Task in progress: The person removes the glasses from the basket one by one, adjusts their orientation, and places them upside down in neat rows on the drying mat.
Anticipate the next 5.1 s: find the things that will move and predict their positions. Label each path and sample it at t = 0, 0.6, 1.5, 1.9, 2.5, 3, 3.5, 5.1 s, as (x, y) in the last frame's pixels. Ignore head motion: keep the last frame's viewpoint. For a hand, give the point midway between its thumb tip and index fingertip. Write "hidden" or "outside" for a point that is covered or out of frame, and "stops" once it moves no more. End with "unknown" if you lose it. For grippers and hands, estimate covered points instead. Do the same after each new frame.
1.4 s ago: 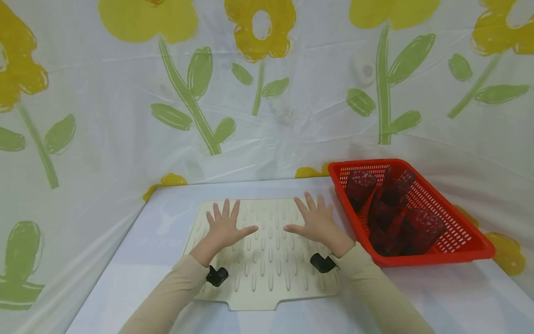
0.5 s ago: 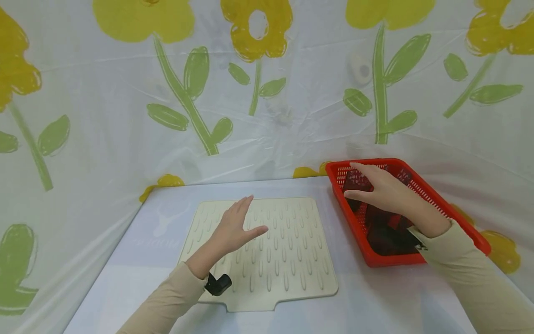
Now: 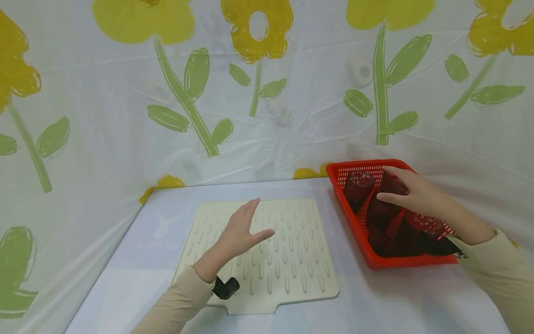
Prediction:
translucent blue-gray glass: (420, 233) (420, 233) (420, 233) (420, 233) (420, 233) (419, 231) (422, 229) (394, 165)
left hand: (263, 216) (268, 220) (290, 221) (302, 224) (322, 233) (330, 235) (330, 233) (312, 207)
right hand: (381, 183) (406, 191) (422, 205) (424, 212) (423, 218) (424, 223) (427, 222) (410, 144)

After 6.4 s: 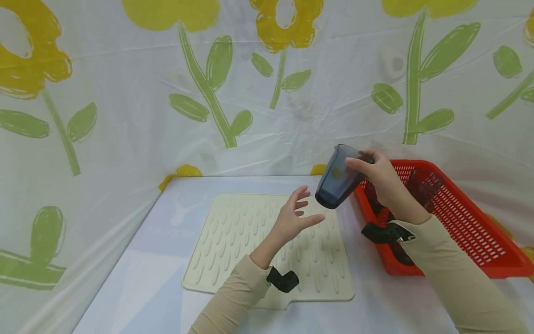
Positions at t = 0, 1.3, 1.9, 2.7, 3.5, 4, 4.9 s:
translucent blue-gray glass: (340, 177) (308, 194) (298, 194) (288, 187) (280, 188) (279, 191) (276, 198)
left hand: (314, 200) (298, 206) (285, 203) (267, 192) (255, 188) (252, 184) (264, 183)
right hand: (352, 156) (322, 176) (313, 178) (307, 172) (298, 185) (295, 194) (293, 207)

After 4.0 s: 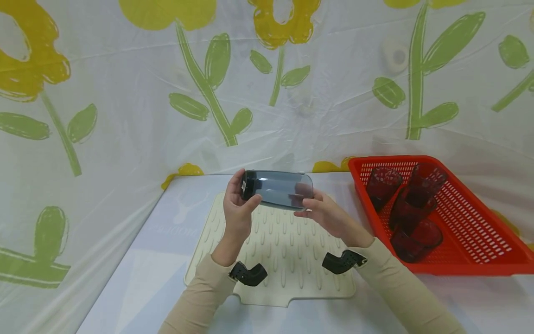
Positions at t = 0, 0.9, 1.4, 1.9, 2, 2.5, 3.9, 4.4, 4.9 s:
translucent blue-gray glass: (277, 189) (275, 196) (273, 200) (262, 200) (259, 200) (247, 199) (231, 193) stops
left hand: (250, 182) (262, 181) (263, 185) (254, 186) (252, 185) (241, 183) (224, 179) stops
right hand: (294, 192) (292, 206) (297, 205) (316, 200) (322, 200) (349, 198) (426, 206) (428, 212) (428, 215)

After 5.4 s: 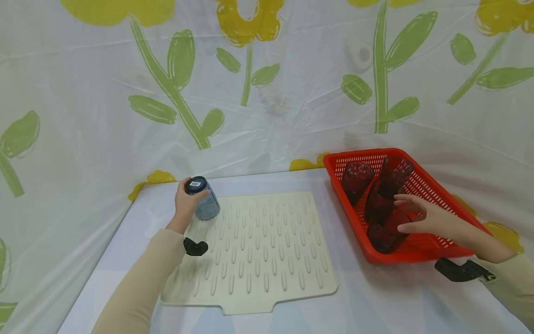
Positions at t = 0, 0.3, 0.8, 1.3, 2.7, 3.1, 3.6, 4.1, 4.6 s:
translucent blue-gray glass: (390, 231) (390, 231) (391, 229) (391, 229) (411, 209) (402, 199) (389, 197) (376, 192) (356, 192)
left hand: (195, 184) (195, 184) (195, 187) (188, 191) (176, 185) (182, 187) (195, 187) (214, 188) (234, 194)
right hand: (398, 211) (395, 216) (392, 222) (391, 223) (410, 192) (411, 184) (404, 171) (387, 165) (366, 164)

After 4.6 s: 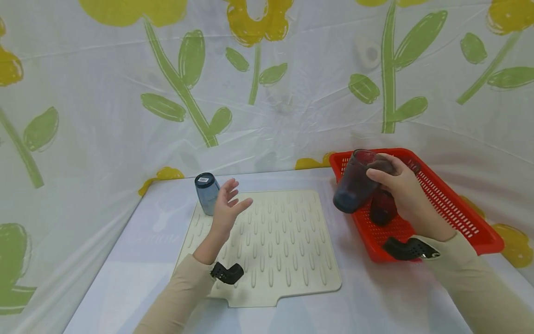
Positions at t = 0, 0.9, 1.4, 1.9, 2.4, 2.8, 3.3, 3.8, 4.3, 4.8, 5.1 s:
translucent blue-gray glass: (358, 182) (332, 185) (326, 190) (317, 191) (310, 191) (308, 188) (307, 184) (301, 180) (295, 188) (295, 195) (298, 200)
left hand: (240, 190) (268, 196) (283, 202) (293, 208) (294, 207) (293, 201) (289, 191) (280, 184) (271, 182) (277, 181) (286, 185)
right hand: (372, 162) (345, 165) (340, 170) (330, 174) (325, 177) (328, 176) (329, 170) (322, 170) (314, 191) (309, 208) (309, 213)

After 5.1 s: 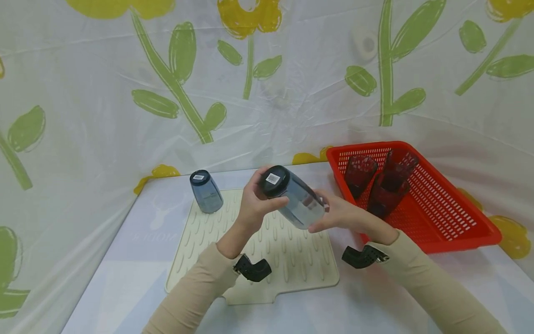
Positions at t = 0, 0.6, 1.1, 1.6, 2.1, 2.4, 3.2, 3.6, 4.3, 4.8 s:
translucent blue-gray glass: (294, 198) (289, 203) (284, 202) (275, 197) (264, 192) (258, 191) (251, 189) (247, 190) stops
left hand: (281, 183) (287, 184) (285, 184) (276, 180) (265, 176) (259, 175) (248, 175) (245, 176) stops
right hand: (305, 210) (292, 221) (301, 212) (322, 201) (346, 191) (361, 188) (383, 181) (387, 182) (394, 178) (393, 182)

